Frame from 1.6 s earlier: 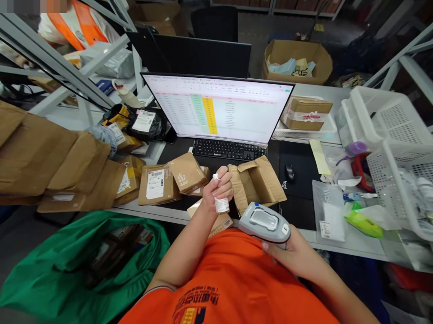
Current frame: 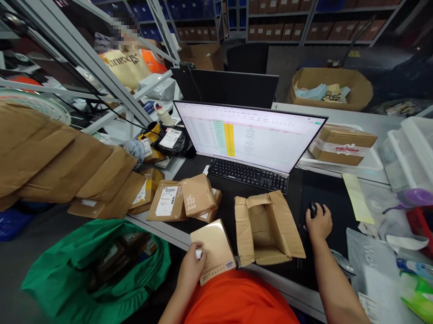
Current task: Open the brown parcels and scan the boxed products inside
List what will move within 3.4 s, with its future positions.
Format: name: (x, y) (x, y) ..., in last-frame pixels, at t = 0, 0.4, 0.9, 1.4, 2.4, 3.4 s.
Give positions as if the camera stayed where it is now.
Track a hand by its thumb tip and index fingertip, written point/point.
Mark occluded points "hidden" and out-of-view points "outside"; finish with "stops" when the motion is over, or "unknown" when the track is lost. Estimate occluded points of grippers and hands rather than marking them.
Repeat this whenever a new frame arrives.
black computer mouse: (314, 211) (317, 210) (317, 209) (308, 203) (316, 206) (315, 209)
right hand: (309, 210)/(316, 204) (312, 209)/(318, 204) (312, 208)/(318, 204) (303, 202)/(309, 195) (263, 184)/(259, 177) (311, 210)/(320, 202)

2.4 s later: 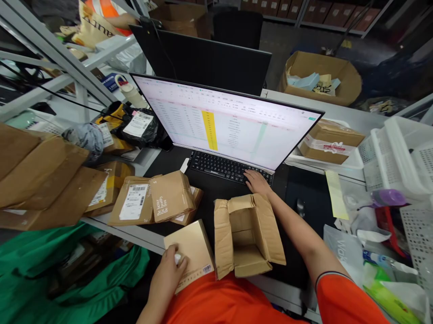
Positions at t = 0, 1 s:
right hand: (247, 183)/(243, 174) (294, 210)/(303, 202)

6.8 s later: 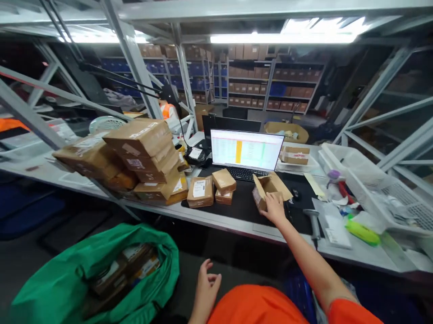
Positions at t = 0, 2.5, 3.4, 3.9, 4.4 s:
left hand: (220, 273)/(211, 261) outside/(191, 316) (214, 187)/(214, 196) (225, 181)/(221, 183) (228, 180)/(219, 180)
right hand: (265, 209)/(265, 197) (280, 288)/(269, 281) (289, 190)/(296, 187) (288, 188)/(292, 185) (287, 188)/(290, 185)

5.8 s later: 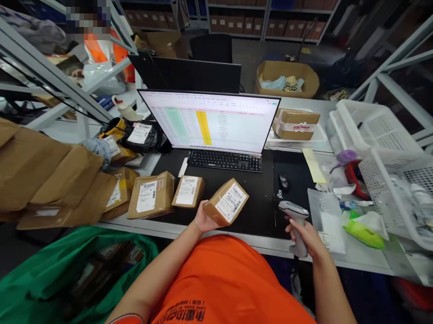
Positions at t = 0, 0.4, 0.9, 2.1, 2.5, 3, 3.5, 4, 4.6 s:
gray barcode scanner: (294, 214) (265, 211) (304, 216) stops
small brown parcel with white print: (226, 202) (223, 207) (224, 199) (221, 204) (220, 211) (218, 214) (219, 215) (216, 213) (214, 217)
slim black utility knife: (276, 216) (276, 216) (276, 216) (276, 216) (276, 216) (275, 207) (246, 201) (212, 212) hidden
left hand: (210, 200)/(227, 203) (206, 204)/(220, 207) (219, 207)/(219, 196) (215, 198)/(209, 189) (210, 206)/(205, 200) (209, 212)/(206, 207) (209, 216)/(201, 207) (208, 218)/(200, 211) (204, 221)/(199, 210)
right hand: (290, 218)/(288, 220) (260, 220)/(262, 227) (298, 219)/(301, 222) (278, 182)/(282, 177) (278, 181)/(284, 176) (270, 216)/(278, 211) (239, 207)/(241, 202) (209, 219)/(209, 210) (257, 227)/(254, 222)

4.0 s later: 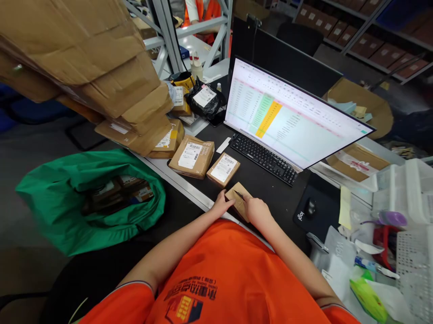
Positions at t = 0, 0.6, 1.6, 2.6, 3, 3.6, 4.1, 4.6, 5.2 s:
slim black utility knife: (242, 197) hidden hidden (280, 210) stops
clear plastic wrapping: hidden hidden (258, 204) (258, 204) (258, 204) (258, 204) (258, 204) (246, 203) (254, 206)
left hand: (234, 200)/(226, 190) (234, 201)/(232, 190) (240, 204)/(244, 206) (243, 213)/(241, 212) (245, 217)/(246, 219) (239, 204)/(239, 196) (233, 186)/(230, 195) (234, 194)/(227, 184) (229, 206)/(235, 193)
right hand: (243, 203)/(242, 195) (280, 233)/(275, 227) (260, 189)/(255, 188) (251, 194)/(250, 185) (250, 194)/(249, 185) (257, 215)/(255, 215) (260, 222)/(258, 224) (243, 205)/(240, 193) (248, 209)/(248, 191)

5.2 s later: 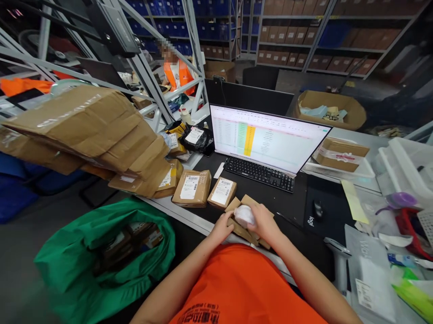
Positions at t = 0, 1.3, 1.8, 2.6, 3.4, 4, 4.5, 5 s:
clear plastic wrapping: (245, 216) (292, 218) (319, 227) hidden hidden (312, 202) stops
round white jar with blue label: (245, 216) (289, 232) (346, 261) hidden (306, 231) stops
round white jar: hidden hidden (328, 254) (307, 221) (282, 213) (279, 216) (276, 225) (285, 233)
round white jar: hidden hidden (336, 256) (312, 222) (286, 212) (283, 217) (280, 227) (298, 246)
left hand: (233, 226)/(236, 211) (279, 214)/(275, 216) (292, 229)/(297, 231) (306, 217)/(296, 204) (279, 197)/(289, 209) (279, 202)/(286, 214) (280, 206)/(288, 219) (293, 217)/(297, 234)
right hand: (250, 224)/(246, 206) (297, 235)/(290, 226) (347, 261)/(335, 249) (309, 225)/(315, 222) (279, 217)/(295, 199) (276, 228)/(290, 202) (285, 235)/(277, 216) (302, 258)/(291, 257)

